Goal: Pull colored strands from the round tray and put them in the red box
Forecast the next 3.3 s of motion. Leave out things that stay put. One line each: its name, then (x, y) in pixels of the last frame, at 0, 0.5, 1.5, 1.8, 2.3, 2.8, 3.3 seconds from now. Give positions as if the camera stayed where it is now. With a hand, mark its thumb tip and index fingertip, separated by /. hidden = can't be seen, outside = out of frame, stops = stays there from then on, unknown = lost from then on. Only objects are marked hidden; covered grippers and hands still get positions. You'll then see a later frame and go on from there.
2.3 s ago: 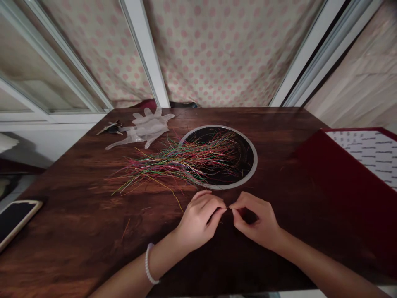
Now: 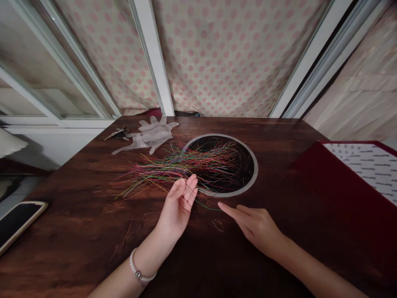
thin green strand: (207, 207) (206, 212) (206, 196) (208, 196) (207, 195) (212, 195) (214, 198)
left hand: (185, 183)/(185, 179) (187, 187)/(185, 183) (178, 179)/(179, 181) (180, 178)/(181, 181) (179, 179)/(181, 178) (186, 181)/(187, 182) (187, 183)/(188, 184)
right hand: (238, 214)/(220, 205) (238, 221)/(221, 216) (240, 203)/(229, 194) (243, 200)/(232, 191) (243, 200)/(230, 189) (246, 194)/(237, 186) (247, 193)/(238, 185)

